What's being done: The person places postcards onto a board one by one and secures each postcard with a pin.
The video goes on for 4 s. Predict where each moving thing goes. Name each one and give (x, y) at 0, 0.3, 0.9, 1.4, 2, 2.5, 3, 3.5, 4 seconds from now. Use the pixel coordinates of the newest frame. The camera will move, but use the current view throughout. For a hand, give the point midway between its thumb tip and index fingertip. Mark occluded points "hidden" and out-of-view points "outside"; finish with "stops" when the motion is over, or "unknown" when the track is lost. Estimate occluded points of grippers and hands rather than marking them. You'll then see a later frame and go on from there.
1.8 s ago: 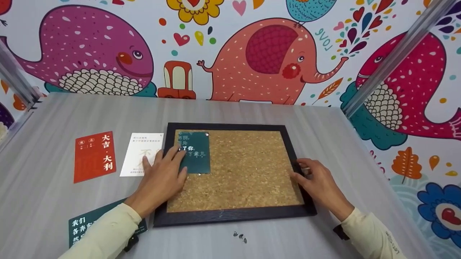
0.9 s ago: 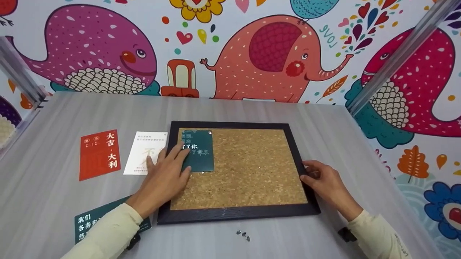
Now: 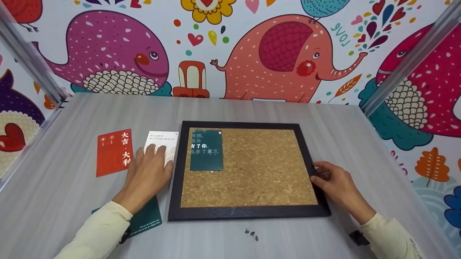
left hand: (167, 159) (160, 160) (158, 160) (156, 165) (153, 176) (151, 187) (143, 201) (134, 218) (128, 216)

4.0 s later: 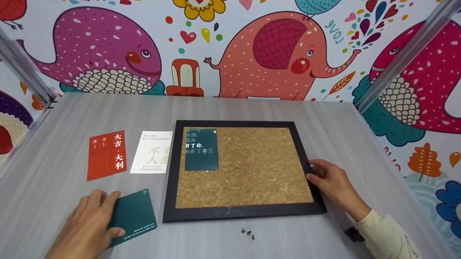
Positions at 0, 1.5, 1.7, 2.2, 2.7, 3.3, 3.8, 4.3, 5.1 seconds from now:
wide dark green postcard: (121, 217) (137, 203) (144, 198) (155, 190) (173, 185) (197, 180) (207, 181) (211, 186) (211, 189)
left hand: (121, 218) (133, 188) (140, 184) (152, 177) (169, 170) (195, 165) (206, 167) (211, 170) (210, 174)

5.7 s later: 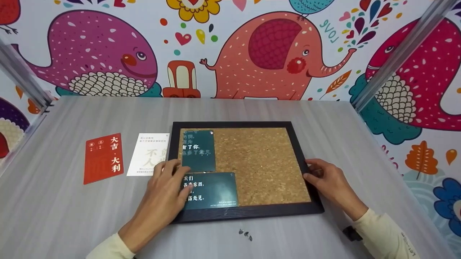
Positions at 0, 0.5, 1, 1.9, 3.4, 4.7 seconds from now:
left hand: (192, 182) (188, 192) (187, 197) stops
right hand: (304, 172) (305, 172) (304, 172) (305, 172) (262, 234) (250, 249)

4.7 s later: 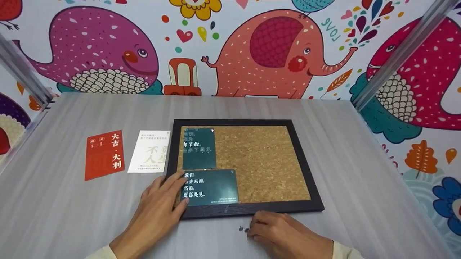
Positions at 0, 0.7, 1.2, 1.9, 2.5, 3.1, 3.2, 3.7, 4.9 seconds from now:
small metal pushpin: (250, 235) (257, 216) (255, 200) (252, 188) (245, 180) (239, 174) (237, 174) (233, 172) (233, 172)
right hand: (250, 246) (257, 220) (256, 204) (252, 193) (246, 185) (238, 179) (236, 178) (233, 176) (235, 174)

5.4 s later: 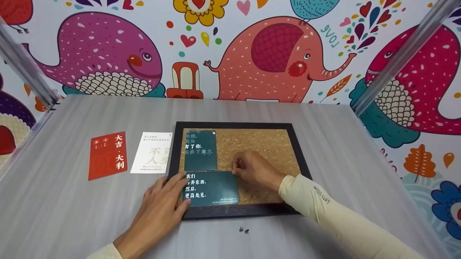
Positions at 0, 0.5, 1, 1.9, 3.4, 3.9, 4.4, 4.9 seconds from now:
left hand: (189, 194) (189, 194) (189, 194) (189, 194) (169, 178) (153, 163) stops
right hand: (233, 175) (232, 177) (244, 176) (285, 173) (305, 178) stops

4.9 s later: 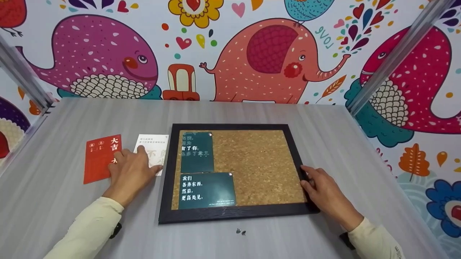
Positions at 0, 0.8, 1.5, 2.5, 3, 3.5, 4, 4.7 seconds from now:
white postcard: (149, 154) (149, 154) (150, 152) (149, 156) (142, 144) (164, 143) (186, 146) (212, 147)
left hand: (151, 166) (148, 170) (145, 168) (136, 161) (130, 150) (152, 150) (174, 151) (201, 151)

